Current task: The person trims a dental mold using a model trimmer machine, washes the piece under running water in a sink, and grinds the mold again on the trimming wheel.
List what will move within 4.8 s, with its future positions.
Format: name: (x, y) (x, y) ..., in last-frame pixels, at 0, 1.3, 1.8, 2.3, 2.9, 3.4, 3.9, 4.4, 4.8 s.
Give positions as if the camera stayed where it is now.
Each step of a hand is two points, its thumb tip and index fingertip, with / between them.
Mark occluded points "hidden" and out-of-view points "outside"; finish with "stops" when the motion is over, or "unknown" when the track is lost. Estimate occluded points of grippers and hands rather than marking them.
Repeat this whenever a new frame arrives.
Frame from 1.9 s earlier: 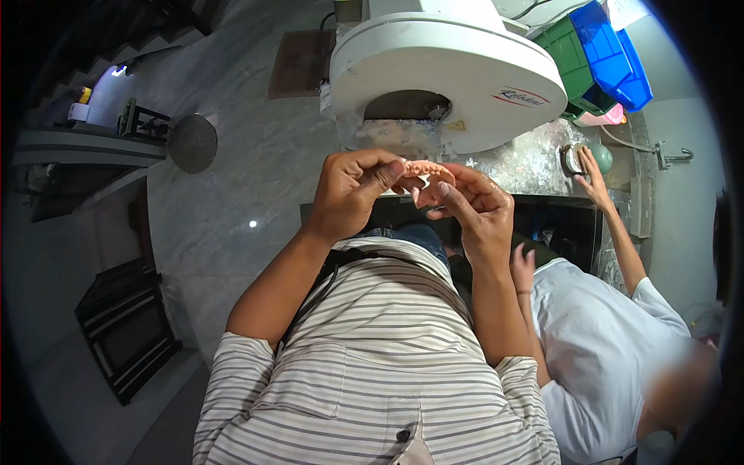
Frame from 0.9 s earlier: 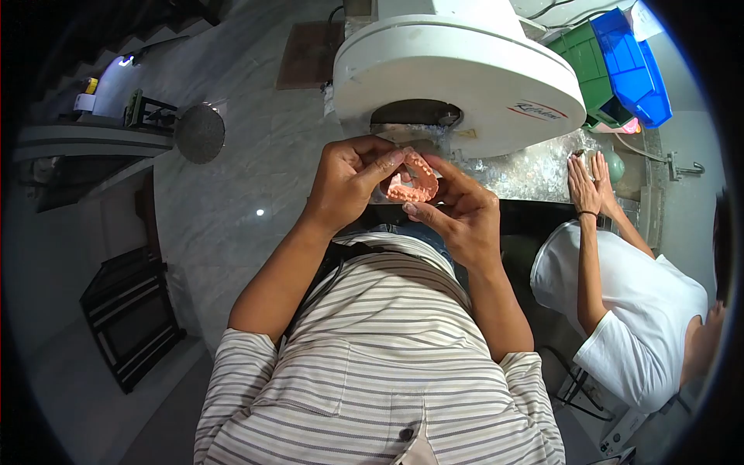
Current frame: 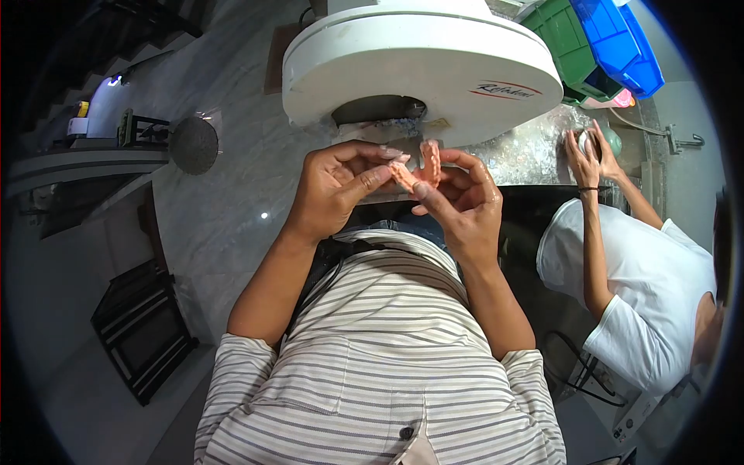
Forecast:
pink dental mold: (418, 171) (371, 136) (373, 131) (364, 131) (364, 125) stops
left hand: (387, 173)/(394, 154) (363, 149)/(367, 150) (367, 133)/(370, 148) (365, 139)/(357, 130) (374, 143)/(361, 147) (373, 140)/(360, 146) (372, 139)/(361, 143) (359, 133)/(353, 133) (358, 133)/(352, 133)
right hand: (420, 185)/(437, 155) (384, 147)/(383, 143) (387, 140)/(382, 139) (377, 138)/(368, 139) (376, 128)/(370, 123) (374, 130)/(370, 125) (379, 125)/(374, 121) (377, 124)/(368, 124) (376, 124)/(368, 125)

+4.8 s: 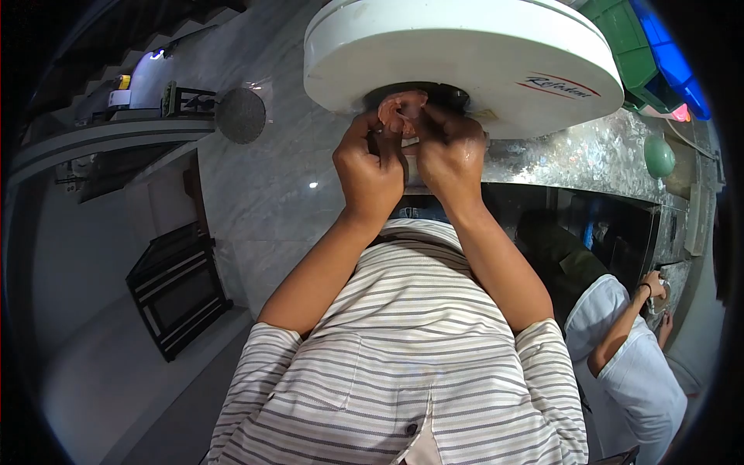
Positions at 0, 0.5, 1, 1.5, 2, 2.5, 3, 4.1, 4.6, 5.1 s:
right hand: (415, 111)/(407, 111) (415, 112)/(409, 113) (417, 108)/(410, 111) (425, 123)/(430, 109) (427, 114)/(425, 103) (421, 110)/(422, 105) (421, 112)/(422, 107) (425, 112)/(422, 106) (429, 111)/(421, 105) (421, 105)/(425, 103)

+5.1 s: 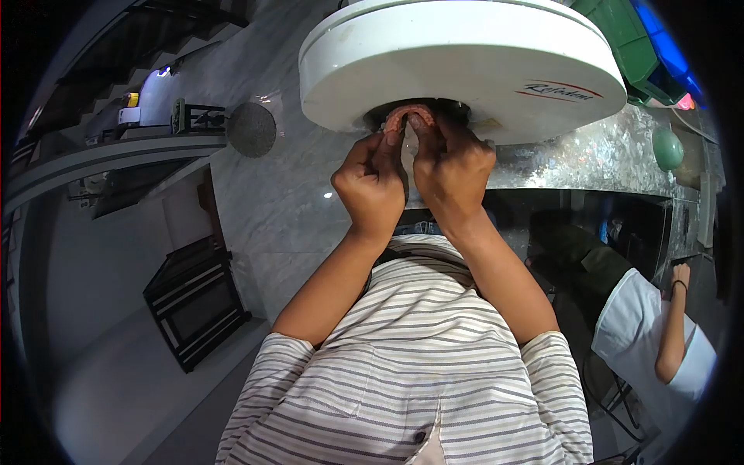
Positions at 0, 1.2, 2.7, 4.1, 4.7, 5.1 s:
left hand: (391, 134)/(388, 139) (395, 127)/(399, 127) (409, 129)/(362, 87) (394, 127)/(348, 80) (396, 127)/(351, 79) (403, 125)/(350, 79)
right hand: (422, 119)/(425, 116) (423, 116)/(412, 113) (423, 130)/(421, 121) (424, 125)/(428, 124) (424, 125)/(429, 132) (430, 124)/(422, 123)

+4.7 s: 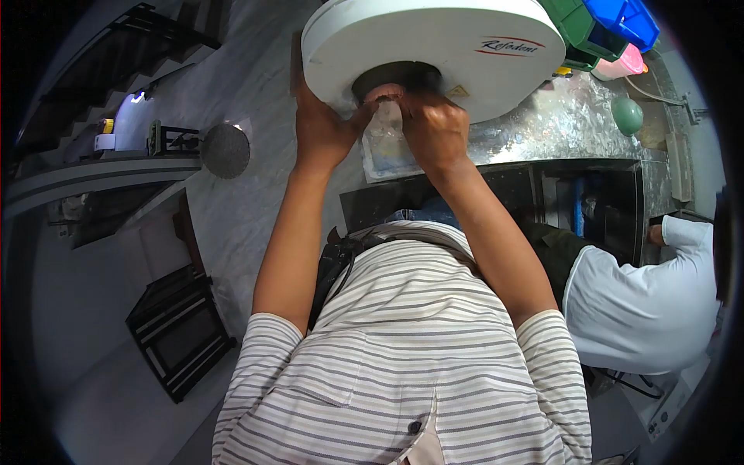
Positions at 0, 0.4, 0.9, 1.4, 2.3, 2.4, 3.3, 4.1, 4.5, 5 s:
left hand: (375, 105)/(335, 64) (382, 101)/(335, 64) (389, 102)/(335, 63) (386, 99)/(332, 64) (375, 105)/(330, 64) (374, 105)/(329, 65) (370, 106)/(328, 64) (372, 109)/(352, 81) (367, 110)/(346, 84) (366, 105)/(341, 74)
right hand: (400, 101)/(405, 106) (405, 101)/(397, 101) (408, 100)/(394, 96) (409, 98)/(396, 95) (398, 96)/(404, 95) (396, 97)/(401, 96) (397, 99)/(402, 96) (398, 120)/(410, 104) (409, 106)/(409, 106) (403, 100)/(403, 103)

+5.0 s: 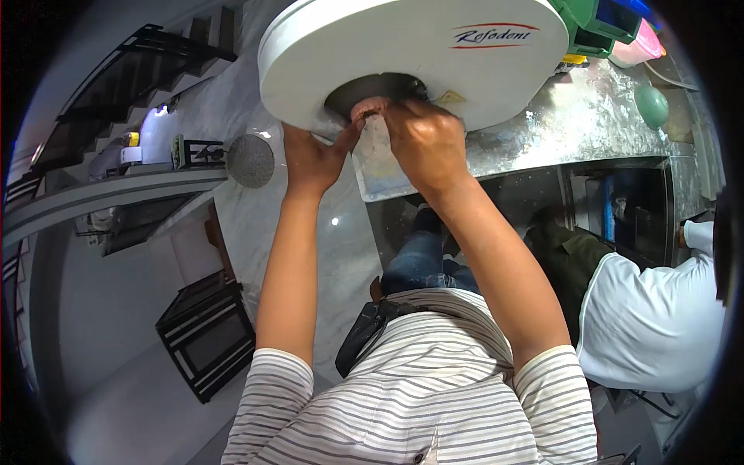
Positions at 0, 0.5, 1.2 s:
left hand: (357, 122)/(325, 92) (362, 125)/(307, 82) (361, 124)/(304, 86)

